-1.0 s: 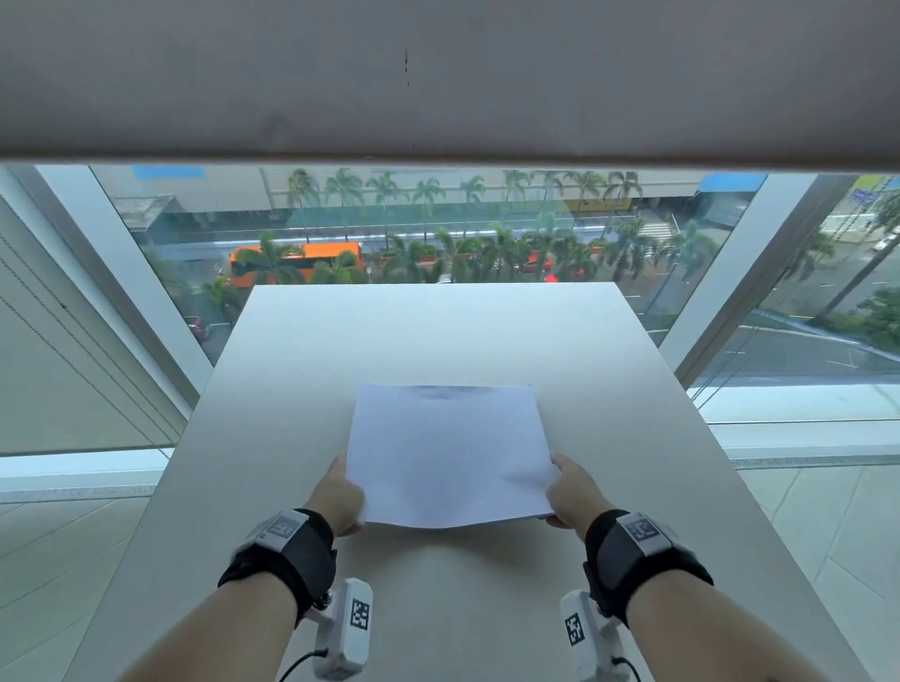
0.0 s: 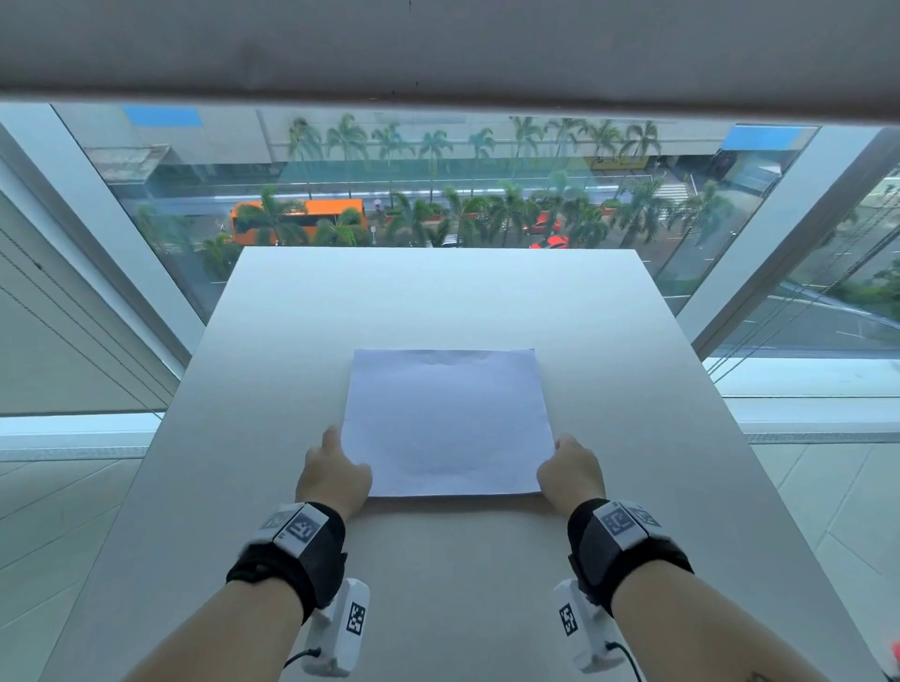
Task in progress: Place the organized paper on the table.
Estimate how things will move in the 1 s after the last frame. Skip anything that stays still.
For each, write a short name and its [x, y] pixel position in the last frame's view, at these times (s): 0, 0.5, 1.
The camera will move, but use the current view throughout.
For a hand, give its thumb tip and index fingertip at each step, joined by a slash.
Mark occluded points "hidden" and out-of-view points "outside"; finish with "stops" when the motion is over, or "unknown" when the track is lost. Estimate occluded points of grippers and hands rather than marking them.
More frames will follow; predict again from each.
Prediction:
left hand: [353, 468]/[341, 433] [350, 487]/[357, 463] [345, 485]/[352, 467]

